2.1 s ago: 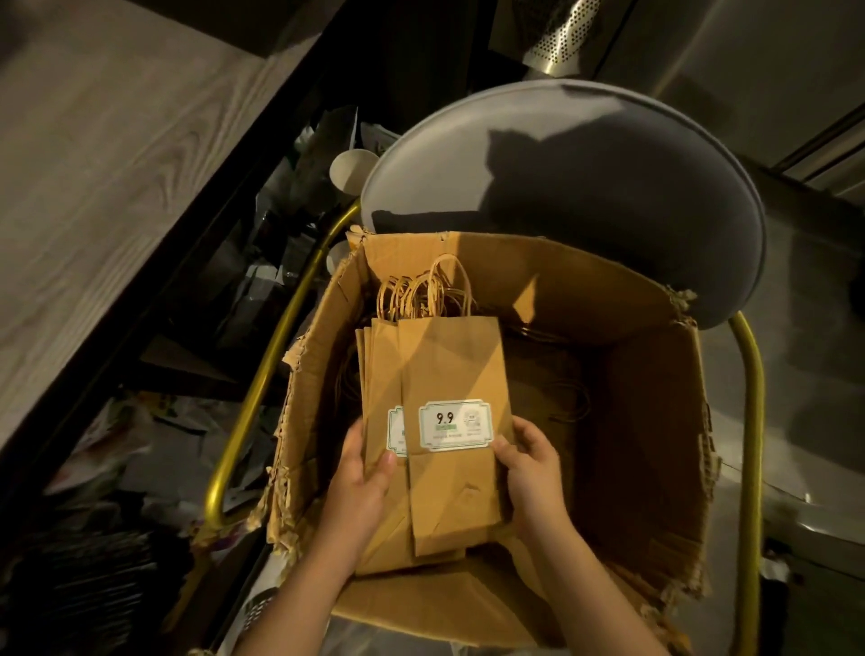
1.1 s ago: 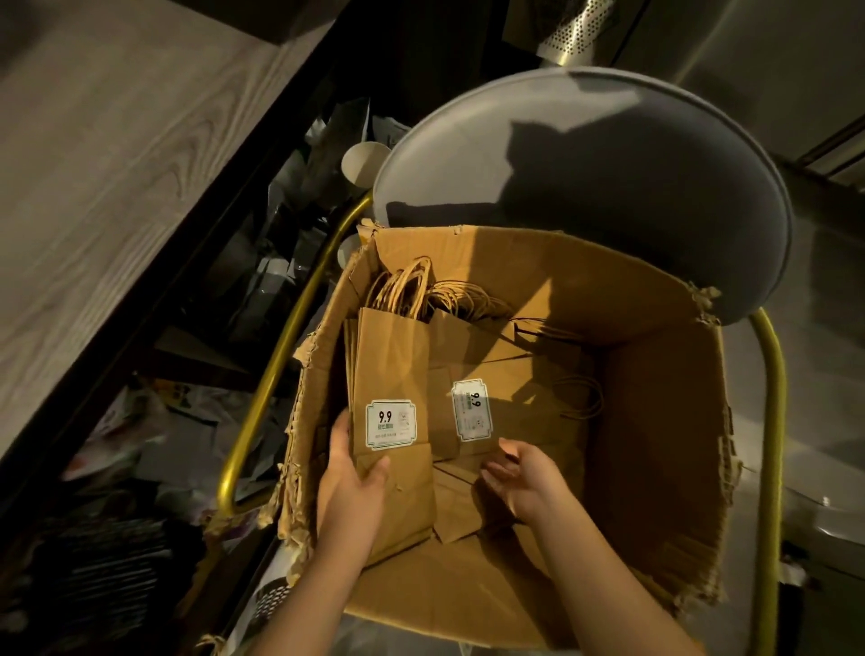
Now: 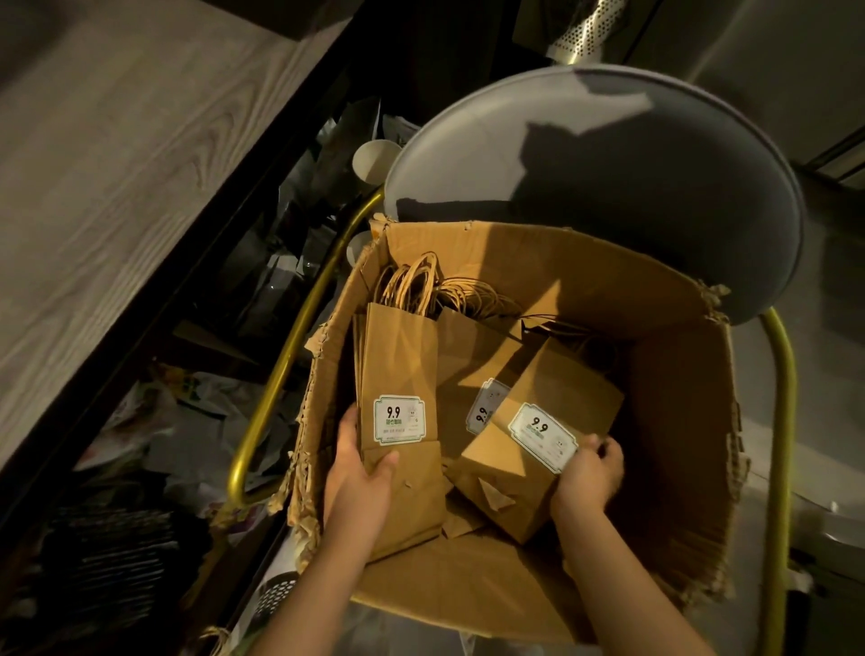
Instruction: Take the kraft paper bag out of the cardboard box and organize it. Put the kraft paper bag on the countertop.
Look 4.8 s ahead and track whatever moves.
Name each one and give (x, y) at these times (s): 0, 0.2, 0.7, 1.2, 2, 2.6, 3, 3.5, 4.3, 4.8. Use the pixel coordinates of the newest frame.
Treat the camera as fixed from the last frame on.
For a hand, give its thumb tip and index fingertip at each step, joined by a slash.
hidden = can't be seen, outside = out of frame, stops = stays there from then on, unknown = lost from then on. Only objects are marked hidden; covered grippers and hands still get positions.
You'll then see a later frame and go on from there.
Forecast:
stack of narrow kraft paper bags: (399, 425) (402, 425) (395, 429) (415, 444) (480, 415) outside hidden outside hidden outside
narrow kraft paper bag: (541, 440) (548, 444) (453, 429) (415, 444) hidden hidden hidden hidden hidden hidden
left hand: (395, 448)/(356, 393) (398, 447)/(359, 394) (408, 425)/(377, 393) (409, 455)/(364, 404) (460, 434)/(411, 367) outside unknown
right hand: (592, 438)/(601, 435) (600, 438)/(600, 431) (464, 428)/(501, 390) (427, 427)/(459, 386) (507, 416)/(546, 359) (73, 224)/(161, 40) unknown

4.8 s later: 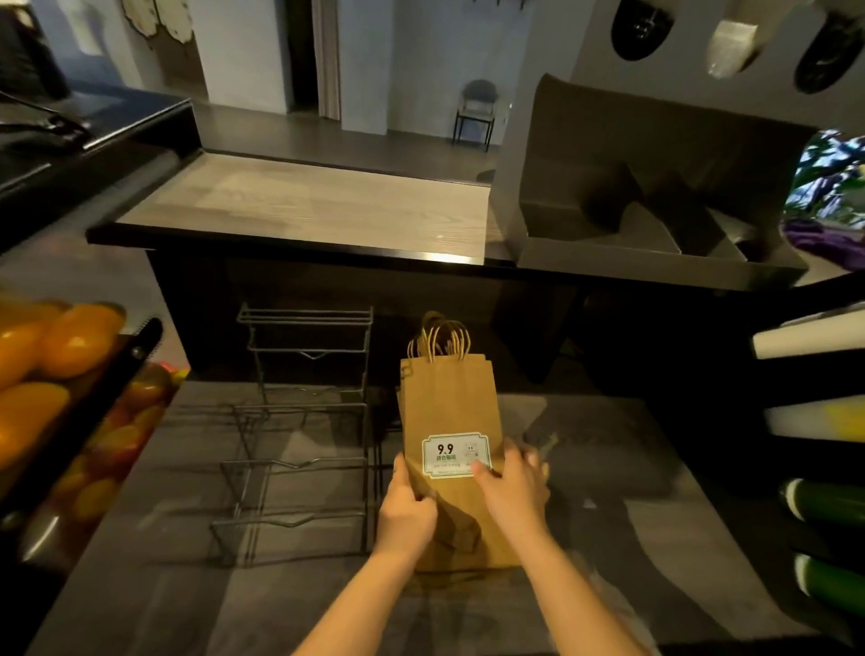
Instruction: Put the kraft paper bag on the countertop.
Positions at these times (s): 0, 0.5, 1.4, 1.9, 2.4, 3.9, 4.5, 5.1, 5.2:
stack of narrow kraft paper bags: (456, 460) (462, 460) (466, 466) (459, 474) (461, 448) stops
left hand: (435, 491)/(402, 448) (443, 483)/(411, 441) (506, 534)/(460, 455) (445, 592)/(479, 501) (436, 554)/(481, 469) (507, 515)/(496, 445) (516, 505)/(494, 442) outside/(707, 626) outside
right hand: (478, 458)/(502, 438) (485, 457)/(501, 456) (540, 499)/(560, 475) (494, 523)/(522, 495) (493, 496)/(519, 462) (438, 389)/(452, 347) (520, 449)/(543, 422) outside/(746, 629) outside

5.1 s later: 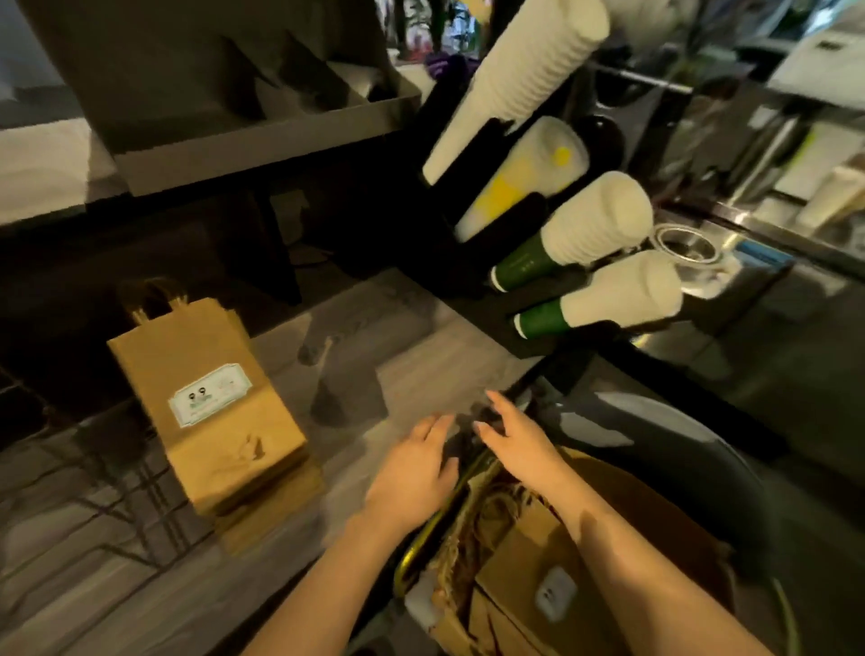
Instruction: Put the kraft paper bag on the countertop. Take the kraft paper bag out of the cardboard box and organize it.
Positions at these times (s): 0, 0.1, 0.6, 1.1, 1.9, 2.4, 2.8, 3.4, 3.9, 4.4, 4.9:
stack of wide kraft paper bags: (554, 588) (554, 588) (554, 588) (561, 592) (555, 602) (602, 555) (562, 528) (523, 523) (513, 525) (512, 525) (519, 527)
wide kraft paper bag: hidden hidden hidden hidden hidden hidden hidden (570, 611) (570, 611) (559, 608) (638, 580)
left hand: (457, 451)/(452, 405) (489, 470)/(485, 426) (534, 563)/(521, 546) (527, 592)/(505, 582) (524, 610)/(491, 596) (572, 597)/(541, 573) (529, 547)/(524, 541) (492, 542)/(493, 543) (487, 545)/(489, 542) (487, 546)/(488, 543) (496, 541)/(492, 538)
right hand: (474, 419)/(484, 388) (513, 440)/(524, 406) (627, 598)/(627, 576) (601, 584)/(605, 577) (597, 589)/(599, 575) (677, 569)/(671, 559) (643, 563)/(633, 549) (601, 591)/(605, 572) (571, 611)/(593, 563) (581, 590)/(595, 566) (684, 580)/(678, 560)

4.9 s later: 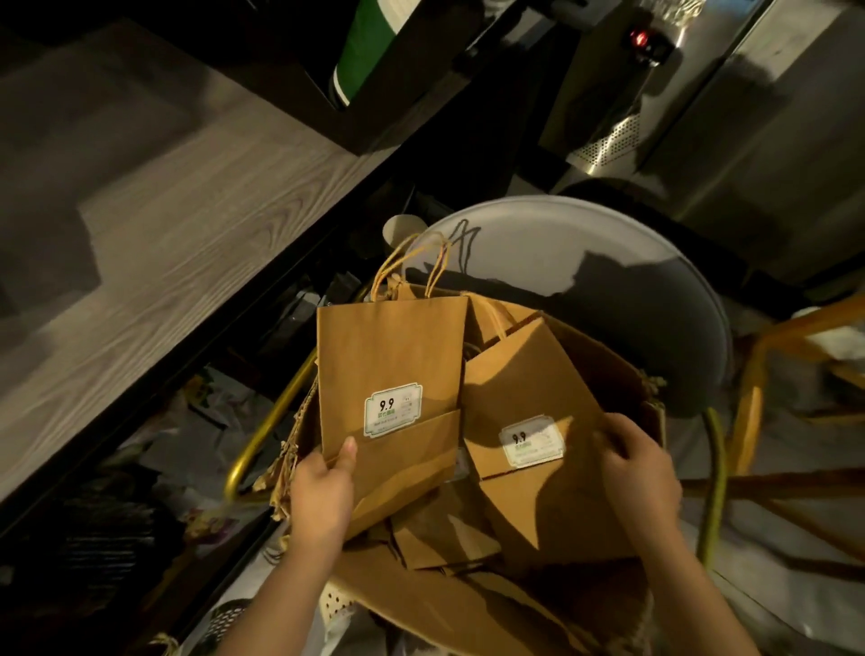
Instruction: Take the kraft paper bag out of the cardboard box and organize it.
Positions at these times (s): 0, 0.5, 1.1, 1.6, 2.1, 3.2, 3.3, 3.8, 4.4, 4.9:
stack of wide kraft paper bags: (392, 406) (391, 416) (434, 438) (371, 419) (361, 414) (364, 415) (371, 418) (355, 450) (389, 419) (370, 413)
wide kraft paper bag: (543, 444) (571, 426) (441, 436) (375, 420) (364, 414) (365, 415) (373, 419) hidden hidden hidden
wide kraft paper bag: hidden hidden hidden (460, 469) (461, 470) (564, 404) (559, 405) (461, 431) (392, 420) (373, 413)
wide kraft paper bag: hidden hidden hidden hidden hidden hidden hidden hidden (481, 469) (464, 460)
left hand: (350, 433)/(352, 428) (357, 433)/(358, 430) (400, 479)/(387, 441) (354, 458)/(355, 443) (341, 462)/(341, 440) (350, 460)/(343, 440) (359, 465)/(347, 439) (381, 495)/(384, 456) (364, 459)/(355, 435) (346, 455)/(342, 434)
right hand: (602, 431)/(596, 407) (649, 444)/(652, 428) (516, 436)/(542, 399) (504, 473)/(516, 453) (485, 484)/(506, 488) (644, 447)/(645, 430) (637, 450)/(640, 427) (539, 456)/(552, 423) (497, 487)/(507, 458) (479, 516)/(510, 505)

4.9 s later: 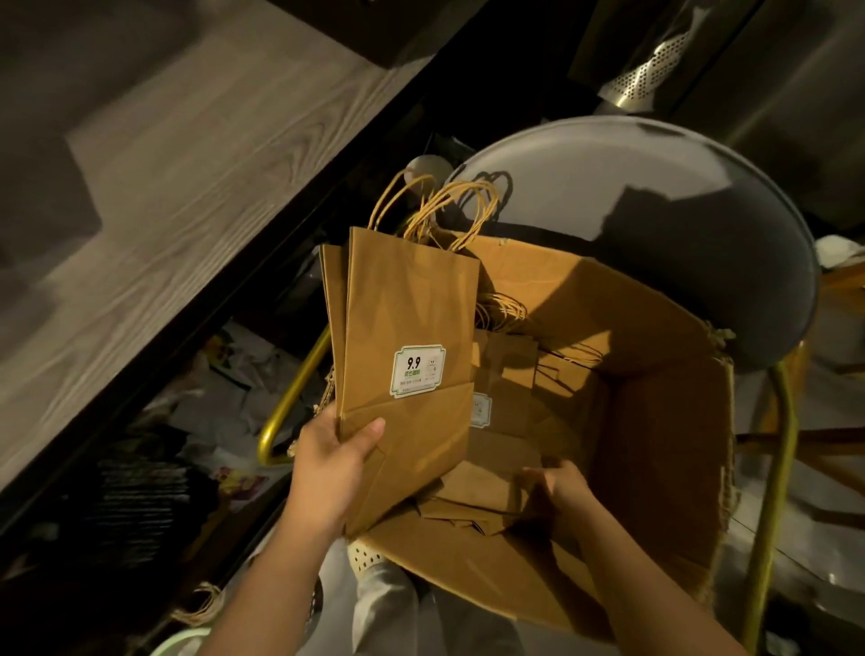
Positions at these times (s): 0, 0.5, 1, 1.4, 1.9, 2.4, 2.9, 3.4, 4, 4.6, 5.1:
stack of wide kraft paper bags: (408, 372) (405, 375) (405, 376) (407, 378) (450, 406) (435, 404) (423, 401) (421, 403) (421, 407) (413, 410) (439, 405)
wide kraft paper bag: (497, 419) (500, 420) (550, 399) (630, 347) (461, 399) (439, 400) (427, 398) (425, 400) (425, 404) (418, 406) hidden
wide kraft paper bag: hidden hidden hidden hidden hidden hidden (525, 418) (519, 413) (572, 396) (606, 366) (462, 397)
left hand: (384, 417)/(380, 395) (380, 421)/(375, 398) (381, 419)/(375, 396) (382, 420)/(372, 394) (418, 464)/(399, 416) (401, 451)/(389, 419) (389, 440)/(373, 413) (387, 442)/(373, 413) (391, 440)/(380, 413) (385, 442)/(370, 412) (390, 425)/(380, 405)
right hand: (516, 476)/(546, 464) (504, 461)/(532, 454) (617, 442)/(618, 412) (709, 424)/(729, 391) (537, 434)/(546, 405) (543, 439)/(551, 410) (539, 472)/(536, 469) (518, 463)/(512, 463) (636, 469)/(648, 424) (684, 448)/(731, 417) (542, 453)/(557, 416)

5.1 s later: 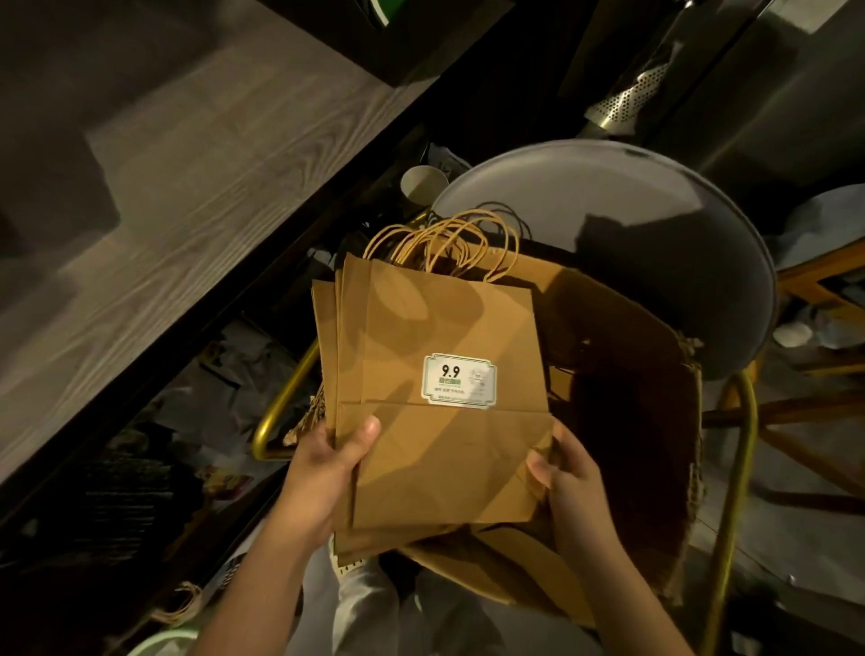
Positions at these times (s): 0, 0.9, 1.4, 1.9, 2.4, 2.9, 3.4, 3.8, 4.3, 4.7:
stack of wide kraft paper bags: (432, 402) (404, 416) (407, 416) (404, 415) (401, 422) (408, 417) (402, 420) (380, 409) stops
wide kraft paper bag: (454, 395) (409, 413) (412, 413) (407, 413) hidden hidden hidden hidden hidden hidden
wide kraft paper bag: hidden (506, 434) (503, 423) (558, 397) (462, 412) (414, 415) (407, 419) (384, 408) stops
wide kraft paper bag: hidden hidden hidden hidden hidden (513, 417) (513, 417) (513, 417) (488, 417) (488, 414)
left hand: (389, 417)/(377, 400) (369, 439)/(360, 414) (367, 438)/(356, 416) (360, 428)/(352, 414) (356, 435)/(348, 418) (362, 437)/(354, 416) (358, 443)/(357, 420) (331, 435)/(326, 413) stops
right hand: (527, 450)/(541, 415) (492, 483)/(511, 471) (526, 452)/(536, 425) (636, 440)/(646, 395) (532, 443)/(542, 403) (468, 449)/(481, 417) (496, 463)/(502, 443) (534, 459)/(539, 436) (505, 465)/(551, 440) (523, 461)/(525, 451)

